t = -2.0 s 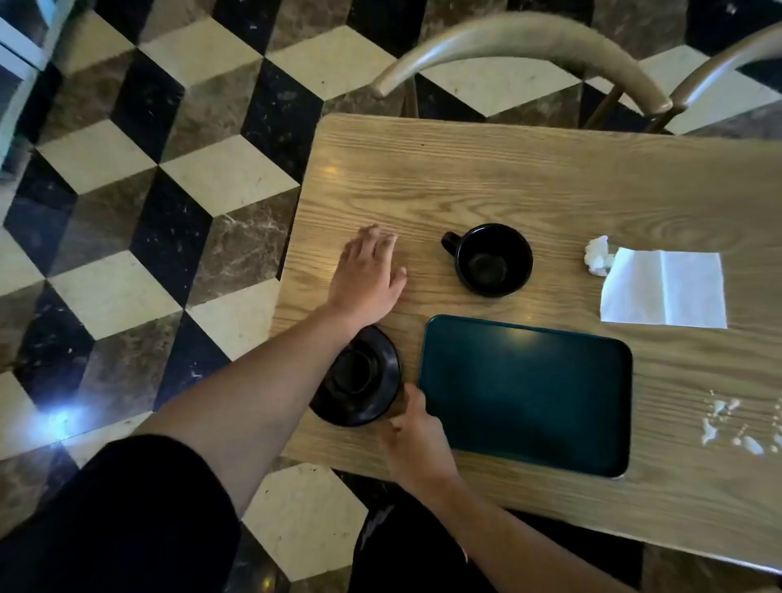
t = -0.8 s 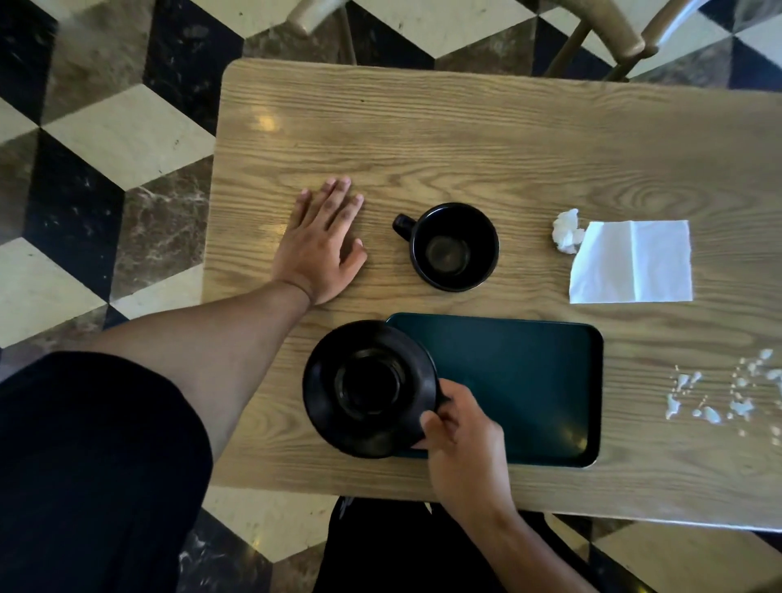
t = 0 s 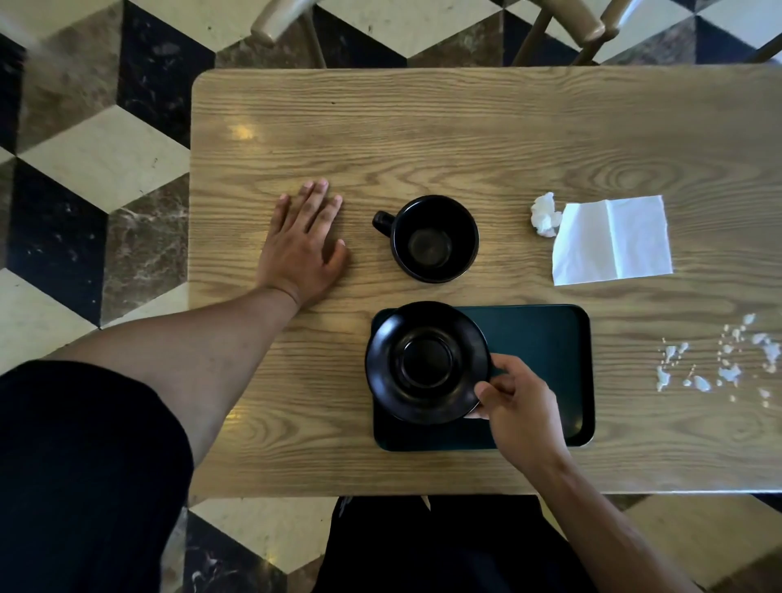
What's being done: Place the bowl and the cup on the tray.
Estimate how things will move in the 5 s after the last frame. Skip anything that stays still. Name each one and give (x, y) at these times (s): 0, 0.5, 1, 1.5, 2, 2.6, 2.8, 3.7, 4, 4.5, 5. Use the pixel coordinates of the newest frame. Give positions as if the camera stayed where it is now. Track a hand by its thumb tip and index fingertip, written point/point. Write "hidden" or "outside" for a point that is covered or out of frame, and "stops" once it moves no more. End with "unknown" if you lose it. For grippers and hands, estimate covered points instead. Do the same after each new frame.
black shallow bowl: (428, 362) (426, 381) (426, 396) stops
black cup with handle: (434, 238) (434, 238) (434, 238) (434, 238) (434, 238) (434, 239) (433, 239) (528, 335) (524, 339) (520, 340) (518, 339)
right hand: (485, 389)/(476, 368) (484, 398)/(473, 379) (482, 416)/(476, 396) (511, 382)/(493, 386) (417, 288)/(482, 208) (411, 285)/(464, 209) (412, 285)/(462, 212) (500, 392)/(545, 300) (499, 394)/(544, 303) (499, 394)/(541, 304) (496, 393)/(560, 292)

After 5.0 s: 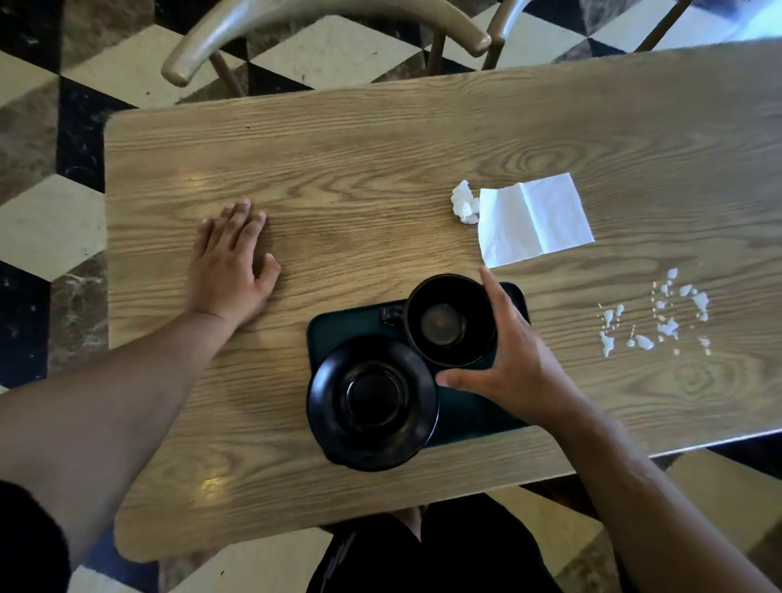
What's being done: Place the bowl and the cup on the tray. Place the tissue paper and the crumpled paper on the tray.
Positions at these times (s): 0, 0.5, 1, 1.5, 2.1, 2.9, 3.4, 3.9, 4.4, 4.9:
white tissue sheet: (534, 220) (534, 220) (534, 220) (530, 216) (574, 198) (515, 406) (502, 385) stops
left hand: (268, 254)/(254, 215) (361, 233)/(348, 198) (379, 244)/(366, 200) stops
right hand: (438, 379)/(484, 267) (559, 291)/(560, 277) (540, 240)/(552, 231) (542, 237)/(540, 238) (602, 225)/(614, 216) (514, 385)/(515, 377) (511, 361)/(510, 345) (537, 368)/(531, 353) (527, 372)/(519, 354) (501, 233)/(508, 216)

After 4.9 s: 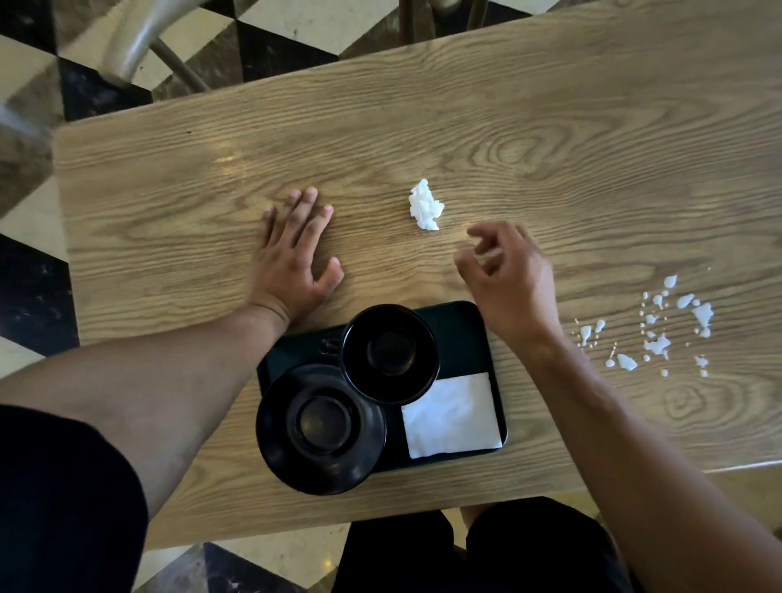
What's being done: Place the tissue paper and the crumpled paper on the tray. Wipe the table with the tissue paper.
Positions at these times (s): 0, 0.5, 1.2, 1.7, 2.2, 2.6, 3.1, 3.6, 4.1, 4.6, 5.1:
white tissue sheet: (451, 416) (451, 416) (451, 416) (451, 416) (444, 419) (466, 413) (595, 427) (762, 366) (772, 312) (777, 295) (633, 271)
crumpled white paper ball: (425, 204) (429, 220) (454, 329) stops
left hand: (332, 256)/(319, 206) (330, 257)/(318, 207) (332, 256)/(319, 206) (332, 255)/(319, 206) (333, 256)/(320, 205) (334, 259)/(321, 207) (342, 232)/(322, 202) (584, 224)/(572, 167) (576, 227)/(584, 171) stops
right hand: (455, 248)/(467, 226) (423, 225)/(428, 210) (451, 342)/(449, 316) (468, 381)/(470, 359) (462, 399)/(463, 387) (499, 414)/(504, 415) (627, 434)/(629, 424) outside outside outside (656, 281)/(636, 273)

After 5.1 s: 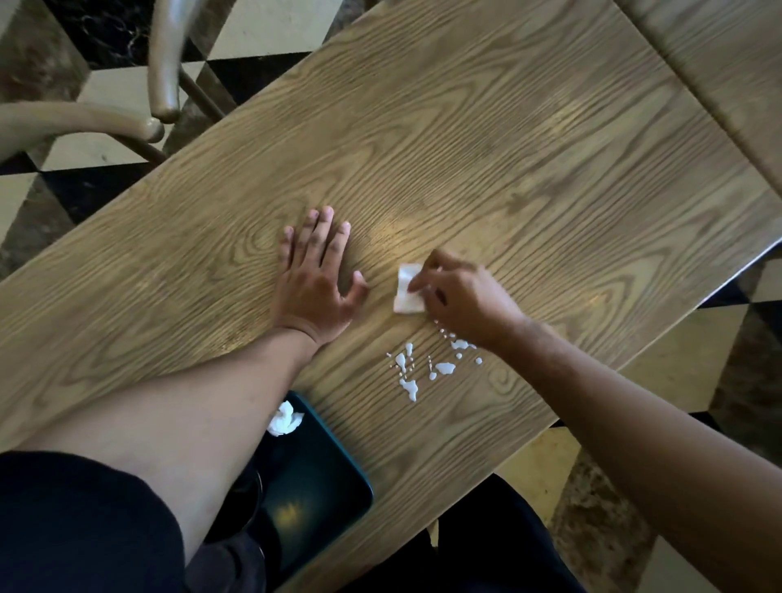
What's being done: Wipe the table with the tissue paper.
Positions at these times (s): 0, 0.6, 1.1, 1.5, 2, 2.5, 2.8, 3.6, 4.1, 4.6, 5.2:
white tissue sheet: (413, 289) (450, 314) (509, 271) (445, 354) (450, 367) (445, 296) (405, 410) (504, 300) (429, 388) (477, 377) (495, 372)
right hand: (433, 289)/(416, 289) (467, 313)/(453, 306) (525, 279)/(509, 268) (459, 345)/(453, 340) (464, 376)/(461, 374) (444, 313)/(434, 299) (430, 396)/(401, 412) (518, 307)/(510, 295) (454, 383)/(440, 375) (495, 373)/(485, 368) (497, 395)/(504, 366)

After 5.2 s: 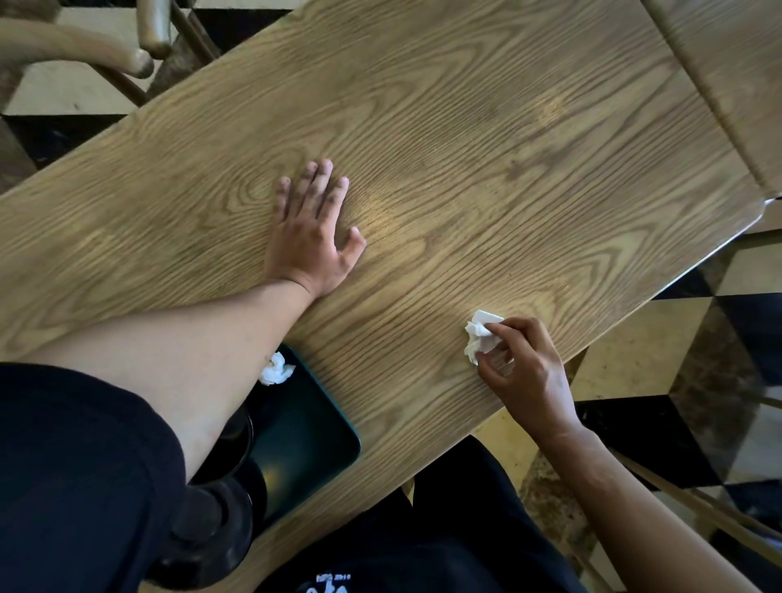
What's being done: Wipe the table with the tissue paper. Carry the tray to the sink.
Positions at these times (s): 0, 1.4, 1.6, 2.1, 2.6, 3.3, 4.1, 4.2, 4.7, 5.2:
white tissue sheet: (483, 335) (400, 356) (424, 327) (365, 365) (439, 233) (505, 313) (319, 401) (296, 408) stops
left hand: (351, 227)/(335, 179) (349, 227)/(333, 179) (349, 227)/(333, 179) (349, 227)/(334, 180) (350, 228)/(332, 179) (350, 227)/(334, 179) (310, 254)/(312, 207) (281, 268)/(286, 226) (166, 330)/(165, 290) (82, 513)/(62, 477)
right hand: (484, 357)/(492, 329) (411, 362)/(406, 367) (439, 329)/(432, 339) (384, 357)/(382, 368) (443, 247)/(442, 255) (494, 341)/(495, 339) (333, 408)/(327, 402) (315, 412)/(308, 409) (321, 391)/(319, 364) (393, 415)/(372, 365)

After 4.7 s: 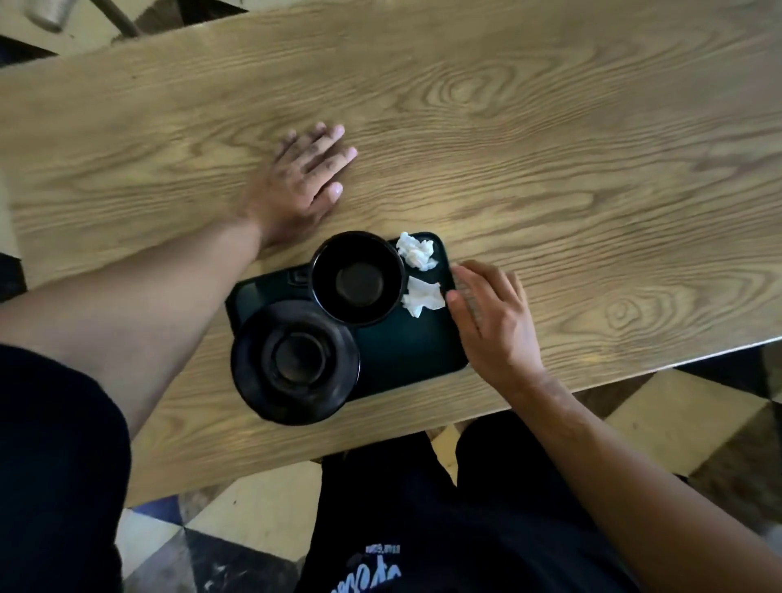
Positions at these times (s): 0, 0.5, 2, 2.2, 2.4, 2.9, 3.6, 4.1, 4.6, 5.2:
black shallow bowl: (296, 362) (296, 362) (296, 362) (296, 362) (296, 362) (296, 362) (299, 360) (294, 365) (282, 404) (270, 471)
black cup with handle: (357, 278) (357, 278) (357, 278) (357, 278) (357, 278) (357, 278) (361, 278) (359, 288) (345, 320) (314, 378)
white tissue sheet: (423, 296) (423, 296) (423, 296) (423, 296) (423, 296) (423, 296) (425, 296) (425, 303) (418, 332) (396, 368)
crumpled white paper ball: (417, 252) (417, 252) (417, 252) (417, 252) (417, 252) (417, 252) (419, 251) (420, 259) (411, 287) (379, 322)
dark green tray: (349, 325) (349, 325) (349, 325) (349, 325) (349, 325) (355, 324) (357, 325) (356, 330) (346, 358) (330, 402)
left hand: (331, 188)/(338, 154) (195, 321)/(187, 285) (315, 460)/(312, 480) (298, 451)/(300, 471) (267, 432)/(276, 447) (223, 353)/(237, 361) (235, 324)/(253, 328) (234, 327)/(249, 331) (224, 363)/(236, 367) (196, 445)/(216, 444)
right hand: (462, 291)/(463, 268) (504, 346)/(502, 293) (461, 417)/(467, 422) (467, 385)/(468, 404) (478, 360)/(470, 377) (466, 305)/(456, 316) (449, 272)/(431, 282) (452, 281)/(434, 293) (444, 304)/(426, 320) (418, 330)/(404, 342)

